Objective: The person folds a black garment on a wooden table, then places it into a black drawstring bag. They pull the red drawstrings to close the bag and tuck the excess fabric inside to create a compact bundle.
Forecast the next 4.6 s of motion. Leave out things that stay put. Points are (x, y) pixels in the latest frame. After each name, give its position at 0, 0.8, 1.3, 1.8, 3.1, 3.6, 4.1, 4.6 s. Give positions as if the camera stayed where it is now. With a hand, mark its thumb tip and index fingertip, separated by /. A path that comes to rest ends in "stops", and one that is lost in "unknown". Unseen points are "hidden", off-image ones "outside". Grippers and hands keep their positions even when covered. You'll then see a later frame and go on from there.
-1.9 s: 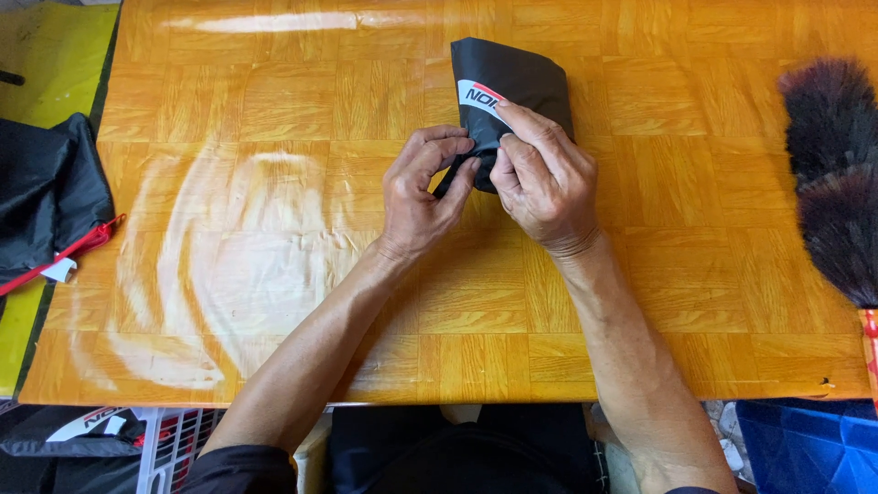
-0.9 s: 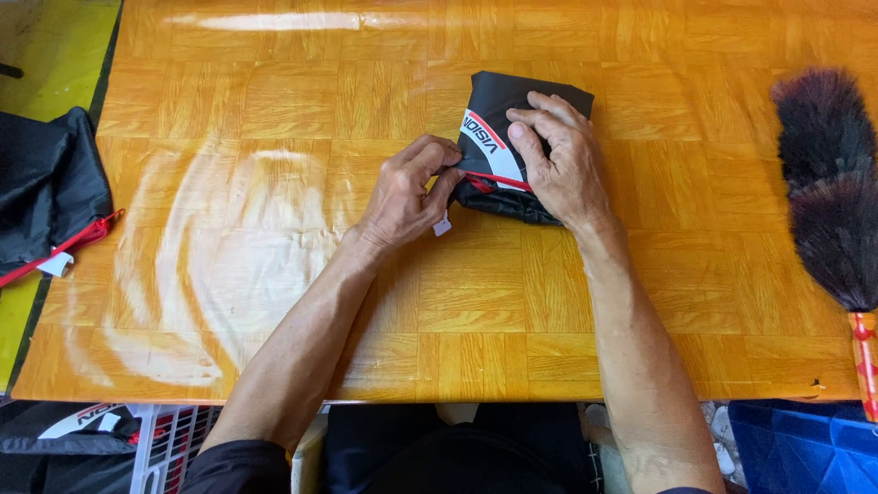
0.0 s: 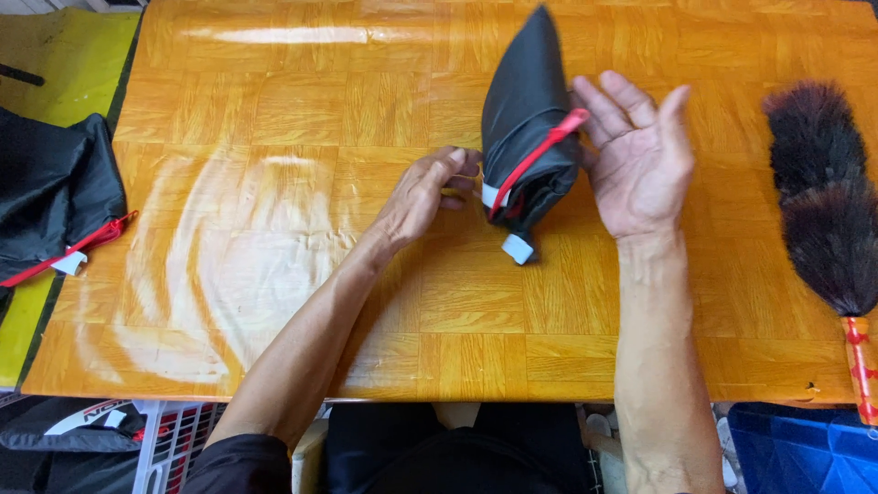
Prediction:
black pouch with red zipper: (528, 130) (478, 158) (473, 156) (477, 160) (475, 119) (472, 118) (461, 115) (452, 116)
left hand: (456, 154)/(481, 166) (447, 141)/(435, 106) (448, 144)/(433, 111) (454, 145)/(437, 106) (471, 172)/(465, 150) (478, 174)/(456, 148) (471, 170)/(449, 155) (474, 173)/(450, 160)
right hand: (683, 93)/(605, 79) (462, 196)/(475, 202) (455, 178)/(461, 189) (474, 213)/(479, 219) (494, 177)/(519, 150) (497, 172)/(512, 158) (485, 149)/(497, 147) (508, 150)/(504, 147)

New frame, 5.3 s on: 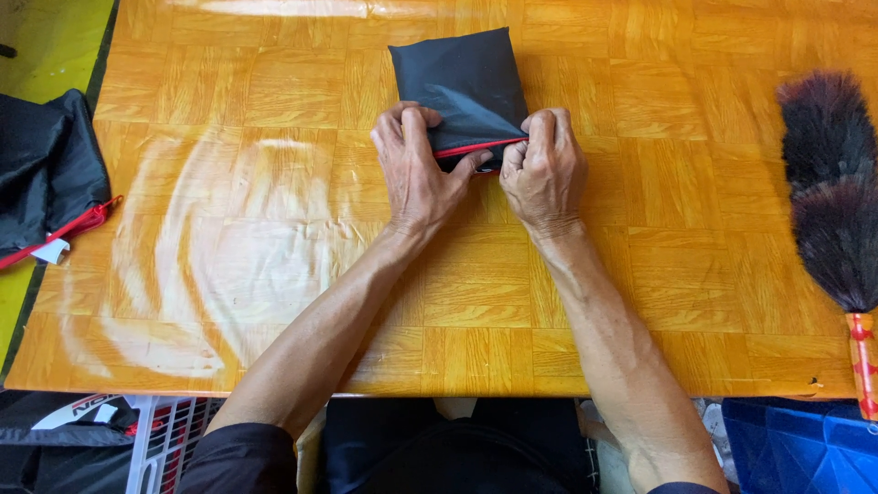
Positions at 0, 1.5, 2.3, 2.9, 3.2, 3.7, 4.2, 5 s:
black pouch with red zipper: (460, 99) (455, 96) (475, 96) (481, 98) (483, 96) (509, 98) (503, 99) (505, 112)
left hand: (486, 153)/(436, 126) (481, 159)/(419, 91) (457, 151)/(448, 98) (453, 142)/(432, 87) (435, 140)/(435, 108) (450, 135)/(452, 104) (428, 136)/(426, 132) (438, 167)/(440, 162)
right hand: (525, 140)/(526, 131) (480, 169)/(500, 132) (509, 138)/(535, 120) (484, 158)/(519, 123) (465, 156)/(502, 121) (493, 137)/(503, 116) (484, 141)/(494, 133) (507, 133)/(525, 152)

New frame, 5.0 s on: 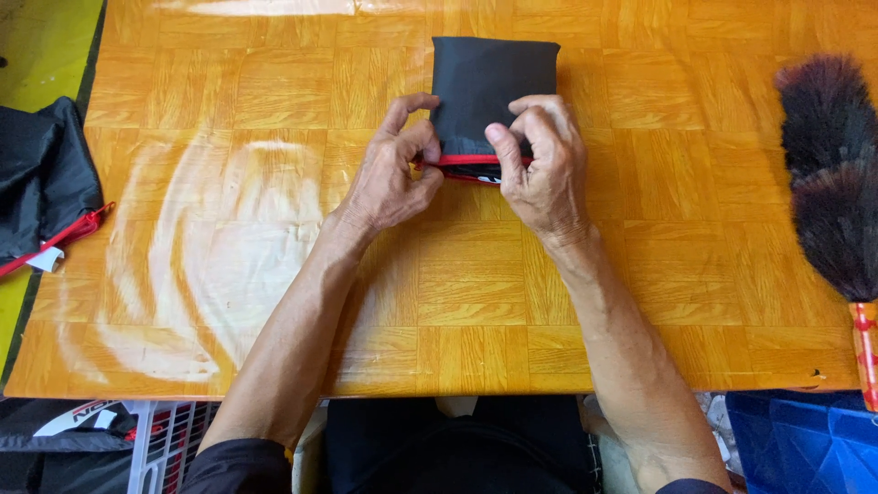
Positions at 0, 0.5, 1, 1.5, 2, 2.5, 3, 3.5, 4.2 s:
black pouch with red zipper: (491, 107) (518, 146) (526, 142) (488, 171) (485, 176) (486, 169) (481, 171) (428, 135) (425, 130)
left hand: (425, 165)/(427, 159) (452, 218)/(463, 213) (491, 171)/(482, 112) (479, 142)/(453, 138) (483, 143)/(466, 133) (478, 144)/(426, 59) (487, 170)/(484, 121) (420, 125)/(411, 83) (476, 186)/(474, 193)
right hand: (494, 128)/(514, 147) (478, 129)/(500, 82) (510, 109)/(555, 80) (522, 105)/(562, 90) (541, 69)/(502, 134) (548, 91)/(583, 62) (485, 145)/(496, 103) (512, 178)/(502, 139) (493, 173)/(497, 145)

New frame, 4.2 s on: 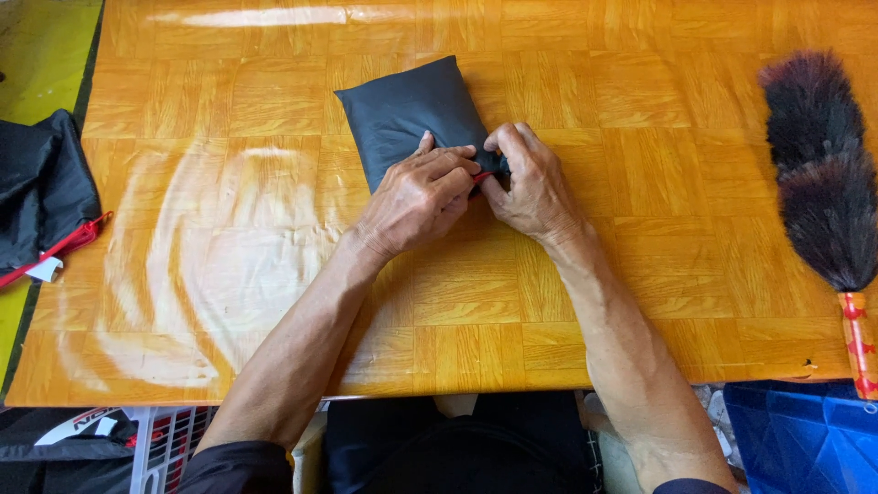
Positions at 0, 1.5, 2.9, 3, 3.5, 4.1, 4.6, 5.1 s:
left hand: (467, 188)/(465, 195) (476, 170)/(471, 141) (459, 149)/(468, 134) (460, 149)/(469, 135) (468, 160)/(475, 143) (475, 171)/(474, 148) (465, 176)/(470, 167) (473, 180)/(478, 174)
right hand: (484, 175)/(486, 148) (510, 171)/(508, 144) (493, 156)/(504, 144) (491, 157)/(502, 142) (514, 163)/(505, 142) (496, 181)/(490, 140) (490, 186)/(490, 155) (529, 141)/(480, 101)

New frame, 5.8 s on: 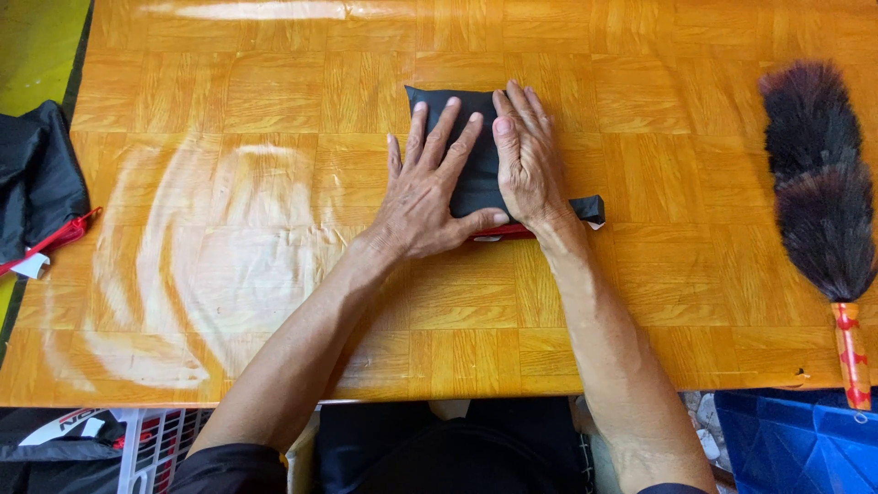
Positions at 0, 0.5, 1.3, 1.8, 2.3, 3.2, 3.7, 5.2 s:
black pouch with red zipper: (476, 162) (475, 165) (474, 167) (480, 165) (476, 187) (452, 166) (459, 153) (453, 148)
left hand: (505, 220)/(479, 118) (480, 179)/(465, 122) (468, 174)/(452, 109) (462, 157)/(415, 105) (463, 139)/(450, 140) (431, 130)/(414, 90) (468, 161)/(475, 122) (434, 105)/(417, 100)
right hand: (503, 122)/(495, 94) (477, 130)/(489, 89) (475, 131)/(491, 93) (493, 114)/(540, 86) (493, 92)/(494, 122) (445, 142)/(458, 95) (485, 97)/(454, 110) (458, 100)/(505, 78)

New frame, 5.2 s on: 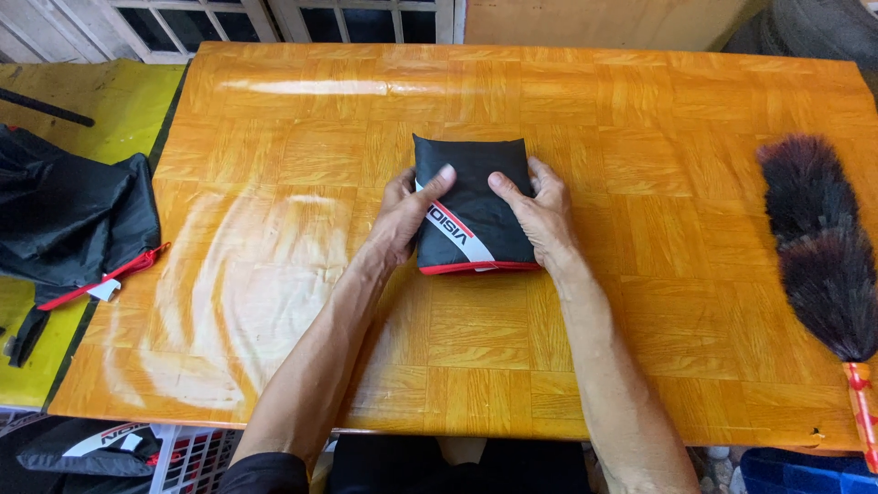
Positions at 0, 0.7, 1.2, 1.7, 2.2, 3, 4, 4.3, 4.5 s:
black pouch with red zipper: (473, 203) (472, 209) (467, 212) (468, 193) (487, 155) (470, 183) (469, 200) stops
left hand: (458, 167)/(443, 162) (452, 171)/(439, 125) (450, 183)/(456, 156) (439, 164)/(388, 153) (462, 188)/(409, 138) (461, 180)/(442, 139) (463, 205)/(466, 196) (462, 202)/(460, 200) (474, 204)/(478, 155)
right hand: (479, 164)/(520, 146) (454, 203)/(469, 160) (451, 209)/(464, 166) (555, 148)/(540, 153) (489, 199)/(555, 125) (487, 187)/(513, 169) (476, 194)/(481, 200) (473, 197)/(480, 206) (481, 193)/(491, 203)

